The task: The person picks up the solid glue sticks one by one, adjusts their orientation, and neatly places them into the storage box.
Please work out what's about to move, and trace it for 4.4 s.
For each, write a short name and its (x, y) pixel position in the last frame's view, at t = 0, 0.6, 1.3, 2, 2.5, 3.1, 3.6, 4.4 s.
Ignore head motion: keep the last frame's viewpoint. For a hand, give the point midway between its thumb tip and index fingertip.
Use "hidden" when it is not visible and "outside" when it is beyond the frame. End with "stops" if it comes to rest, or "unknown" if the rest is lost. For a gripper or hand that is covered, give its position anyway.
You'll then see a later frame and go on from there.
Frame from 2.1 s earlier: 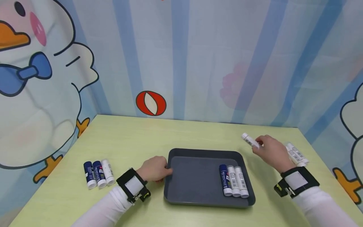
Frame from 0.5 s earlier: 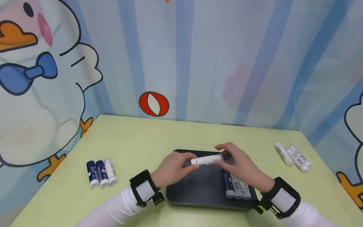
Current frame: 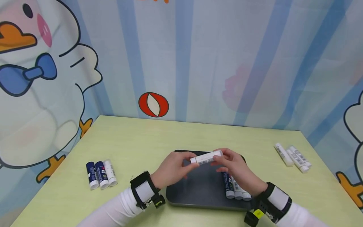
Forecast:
white glue stick: (206, 158) (211, 159) (216, 171) (219, 181) stops
left hand: (197, 160) (191, 159) (171, 168) (170, 171) stops
right hand: (211, 150) (214, 148) (210, 156) (211, 166) (211, 167) (213, 167) (211, 163) (263, 136)

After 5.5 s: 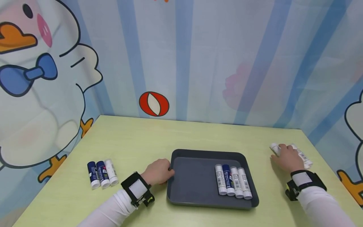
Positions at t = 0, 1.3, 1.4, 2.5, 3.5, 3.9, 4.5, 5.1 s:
white glue stick: (278, 152) (244, 147) (241, 148) (210, 173) (203, 160) (205, 159) (213, 161) (212, 174)
left hand: (170, 170) (171, 169) (171, 169) (200, 170) (194, 163) (196, 164) (182, 159) (171, 167)
right hand: (269, 149) (240, 147) (237, 149) (209, 171) (211, 149) (209, 149) (210, 146) (205, 159)

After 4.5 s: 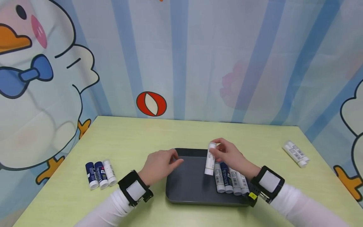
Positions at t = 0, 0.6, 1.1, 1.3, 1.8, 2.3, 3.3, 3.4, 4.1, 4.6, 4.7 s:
white glue stick: (210, 159) (210, 172) (210, 174) stops
left hand: (180, 158) (169, 166) stops
right hand: (208, 144) (203, 158) (203, 160) (202, 162) (204, 162) (204, 162) (253, 133) (264, 133) (286, 149) (284, 152) (283, 152)

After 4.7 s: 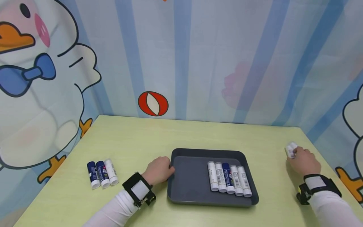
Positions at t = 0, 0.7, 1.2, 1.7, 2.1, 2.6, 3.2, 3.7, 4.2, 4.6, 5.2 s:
white glue stick: (293, 155) (276, 155) (269, 155) (269, 149) (254, 144) (231, 155) (207, 169) (202, 176) stops
right hand: (284, 153) (271, 153) (263, 154) (261, 147) (247, 140) (226, 150) (204, 164) (202, 171) (196, 165) stops

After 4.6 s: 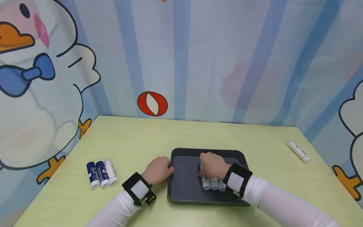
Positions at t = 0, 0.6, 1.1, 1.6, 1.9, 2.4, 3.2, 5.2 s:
white glue stick: (205, 176) (204, 175) (205, 177) (202, 176) (199, 176) (179, 180) stops
right hand: (198, 165) (198, 164) (199, 164) (196, 162) (195, 162) (208, 151) (230, 143) unknown

